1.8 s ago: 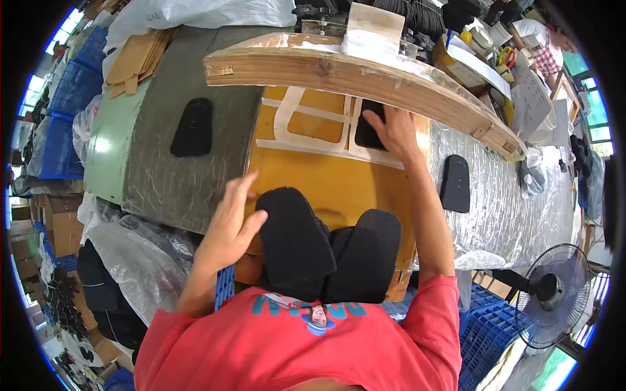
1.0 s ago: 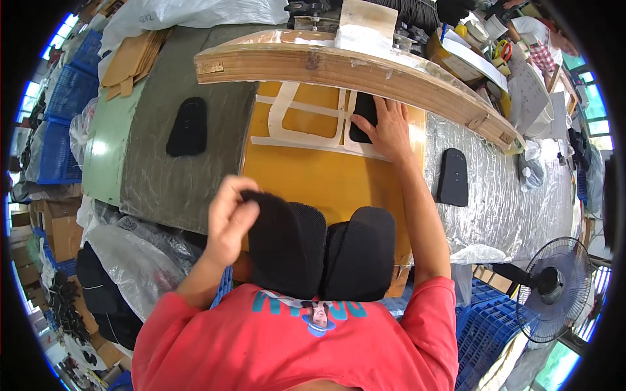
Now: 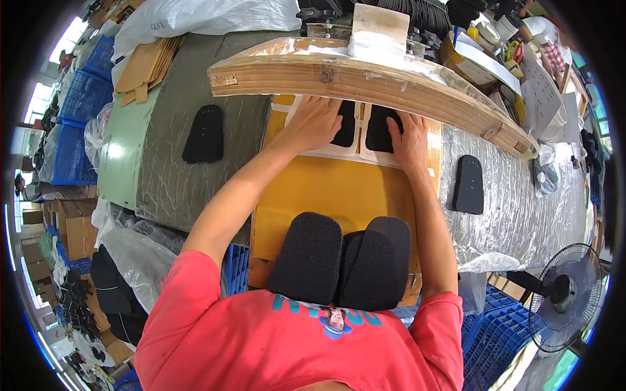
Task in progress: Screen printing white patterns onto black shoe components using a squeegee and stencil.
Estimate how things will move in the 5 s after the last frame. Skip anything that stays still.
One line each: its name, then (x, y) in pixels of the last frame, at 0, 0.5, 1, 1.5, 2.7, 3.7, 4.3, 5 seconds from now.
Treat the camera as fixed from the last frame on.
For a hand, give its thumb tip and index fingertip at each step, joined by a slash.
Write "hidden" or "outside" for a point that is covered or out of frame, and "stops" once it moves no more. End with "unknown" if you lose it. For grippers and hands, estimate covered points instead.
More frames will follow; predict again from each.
wooden screen printing frame: (370, 78) (370, 78) (370, 78) (370, 78) (350, 109) (361, 114) (376, 75) (385, 78)
wooden squeegee: (379, 32) (379, 32) (379, 32) (379, 32) (331, 63) (386, 71) (395, 39) (395, 39)
black fabric shoe piece: (384, 130) (386, 131) (386, 131) (391, 127) hidden hidden (394, 131) (492, 174)
left hand: (341, 121)/(338, 94) (346, 119)/(347, 98) (338, 114)/(341, 96) (190, 45)/(213, 30) (284, 163)/(283, 147) (277, 162)/(279, 147) (198, 82)/(217, 49) (312, 101)/(312, 87)
right hand: (387, 120)/(395, 105) (390, 128)/(397, 106) (387, 132)/(396, 108) (392, 128)/(400, 110) (345, 69)/(342, 63) (398, 61)/(400, 55) (436, 131)/(434, 127) (502, 173)/(510, 157)

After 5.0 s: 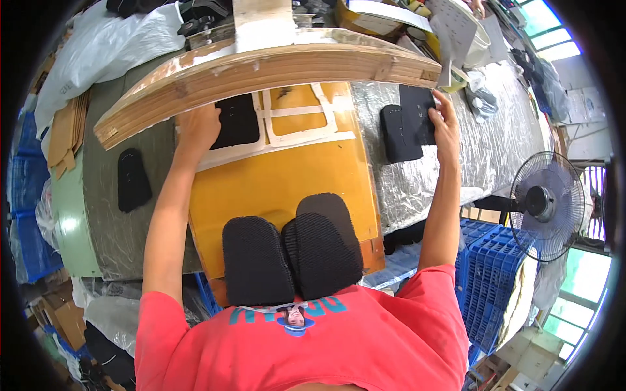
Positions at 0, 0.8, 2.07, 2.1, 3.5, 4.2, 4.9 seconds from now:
wooden screen printing frame: (266, 63) (266, 63) (266, 63) (266, 63) (266, 63) (266, 63) (212, 112)
black fabric shoe piece: (418, 114) (400, 134) (385, 131) stops
black fabric shoe piece: (235, 121) (112, 197) (128, 184) stops
black fabric shoe piece: (330, 239) (330, 239) (318, 115) (321, 110) (294, 110) (294, 112) hidden
black fabric shoe piece: (256, 260) (256, 260) (256, 260) (256, 260) (246, 122) (244, 123) hidden
left hand: (215, 110)/(211, 97) (105, 203)/(100, 191) (179, 182)/(174, 157) (207, 196)/(206, 166) (246, 111)/(240, 89) (248, 116)/(245, 96) (147, 182)/(172, 155)
right hand: (429, 110)/(432, 92) (403, 116)/(412, 97) (334, 88)/(336, 80) (334, 76)/(338, 66) (283, 105)/(291, 82) (287, 102)/(294, 83) (384, 46)/(379, 36)

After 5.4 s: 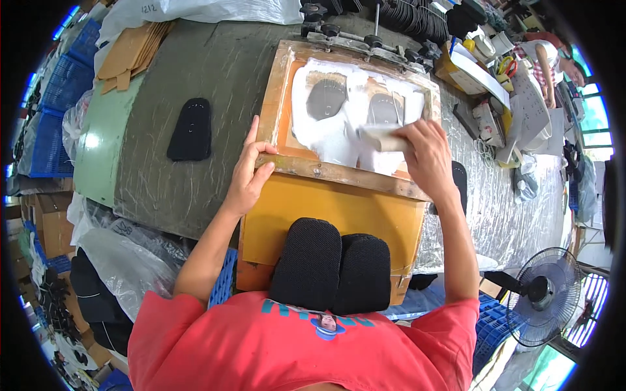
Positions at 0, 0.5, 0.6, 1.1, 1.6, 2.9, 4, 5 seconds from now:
wooden screen printing frame: (352, 115) (350, 117) (351, 116) (350, 117) (380, 80) stops
wooden squeegee: (389, 140) (367, 123) (343, 79) (382, 84) (393, 42) stops
black fabric shoe piece: hidden hidden hidden hidden (389, 136) (455, 187) (459, 193) (459, 193)
black fabric shoe piece: hidden hidden hidden hidden (327, 121) (237, 115) (195, 131) (194, 129)
black fabric shoe piece: (363, 273) (363, 273) (363, 273) (363, 273) (363, 273) (363, 273) (362, 273) (369, 260)
left hand: (268, 163)/(273, 151) (267, 164)/(272, 155) (269, 163)/(273, 153) (273, 163)/(277, 153) (228, 70)/(243, 39) (213, 102)/(213, 88) (216, 108)/(209, 92) (295, 258)/(312, 223)
right hand: (406, 138)/(400, 132) (375, 133)/(377, 121) (351, 95)/(360, 87) (399, 91)/(395, 81) (486, 251)/(481, 243) (468, 187)/(474, 178) (375, 273)/(384, 234) (395, 226)/(399, 215)

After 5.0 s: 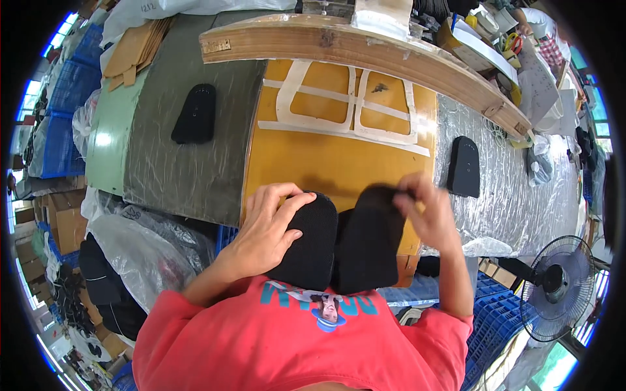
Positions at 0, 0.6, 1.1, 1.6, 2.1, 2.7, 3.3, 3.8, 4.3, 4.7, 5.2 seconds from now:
wooden screen printing frame: (370, 49) (370, 49) (370, 49) (370, 49) (370, 49) (370, 49) (370, 49) (356, 75) (367, 89) (363, 89) (354, 83)
wooden squeegee: (381, 17) (381, 17) (381, 17) (381, 17) (381, 17) (381, 17) (381, 17) (381, 17) (394, 63) (409, 61) (342, 37)
black fabric shoe piece: (372, 238) (381, 108) (381, 107) (382, 107) (379, 107) (382, 108) (380, 106) hidden hidden hidden hidden
black fabric shoe piece: (305, 240) (303, 248) (312, 106) (333, 99) (333, 101) (336, 100) (329, 96) hidden hidden hidden hidden
left hand: (293, 234)/(309, 196) (299, 221)/(314, 213) (299, 77)/(305, 67) (342, 98)/(339, 67) (344, 103)/(345, 73) (343, 96)/(333, 70) (322, 83)/(319, 58) (213, 101)/(254, 75) (274, 143)/(278, 130) (274, 141)/(279, 127) (281, 141)/(283, 127)
right hand: (398, 202)/(401, 189) (372, 96)/(384, 75) (370, 98)/(391, 73) (366, 111)/(390, 78) (367, 109)/(387, 78) (386, 100)/(395, 85) (381, 99)/(391, 81) (492, 111)/(493, 100) (398, 65)/(396, 54) (423, 64)/(421, 57) (352, 40)/(349, 33)

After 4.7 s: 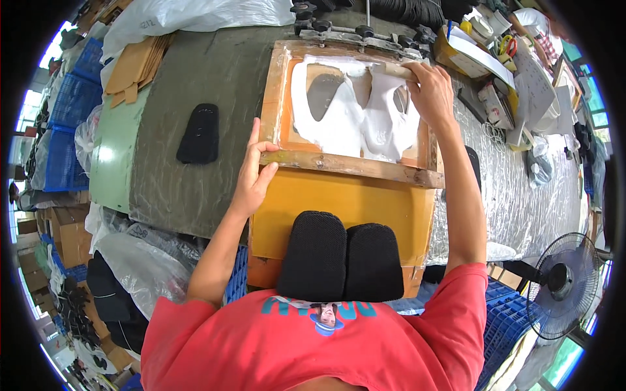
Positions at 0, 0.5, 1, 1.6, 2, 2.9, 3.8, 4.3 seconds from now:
wooden screen printing frame: (354, 109) (348, 105) (345, 110) (370, 73) (360, 68) stops
wooden squeegee: (396, 73) (328, 55) (367, 52) (363, 27) stops
black fabric shoe piece: hidden hidden hidden (386, 124) (376, 122) (452, 165) (461, 172) (461, 172)
black fabric shoe piece: hidden hidden hidden (325, 115) (321, 114) (170, 139) (201, 136) (199, 141)
left hand: (271, 164)/(275, 150) (278, 163)/(279, 149) (271, 165)/(272, 148) (199, 77)/(213, 47) (302, 102)/(307, 85) (160, 140)/(155, 125) (219, 115)/(205, 97) (218, 120)/(210, 105)
right hand: (410, 75)/(407, 67) (339, 57)/(336, 50) (379, 49)/(378, 40) (408, 118)/(409, 111) (388, 111)/(395, 101) (470, 165)/(474, 157) (421, 207)/(435, 168) (384, 256)/(384, 224)

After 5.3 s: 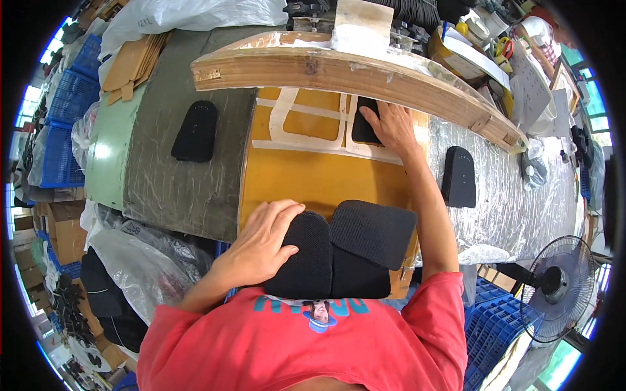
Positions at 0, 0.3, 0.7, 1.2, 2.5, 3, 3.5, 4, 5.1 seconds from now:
wooden screen printing frame: (354, 68) (354, 68) (354, 68) (354, 68) (354, 68) (316, 87) (339, 106) (331, 100) (347, 107)
wooden squeegee: (362, 26) (362, 26) (362, 26) (362, 26) (362, 26) (362, 26) (358, 44) (316, 52) (395, 55)
black fabric shoe piece: (371, 122) (370, 121) (372, 121) (374, 123) (368, 121) (366, 137) hidden hidden hidden
black fabric shoe piece: (301, 254) (304, 254) (303, 262) (308, 120) (321, 115) (301, 126) hidden hidden hidden
left hand: (289, 249)/(300, 207) (290, 246)/(305, 210) (289, 248)/(301, 235) (300, 97)/(306, 82) (316, 102)/(319, 83) (200, 91)/(244, 68) (268, 162)/(264, 156) (271, 161)/(267, 154) (261, 163)/(252, 147)
right hand: (363, 110)/(374, 89) (364, 112)/(377, 88) (353, 134)/(376, 89) (359, 119)/(377, 90) (372, 114)/(381, 96) (467, 135)/(470, 127) (370, 53)/(374, 24) (331, 52)/(325, 46) (413, 39)/(411, 25)

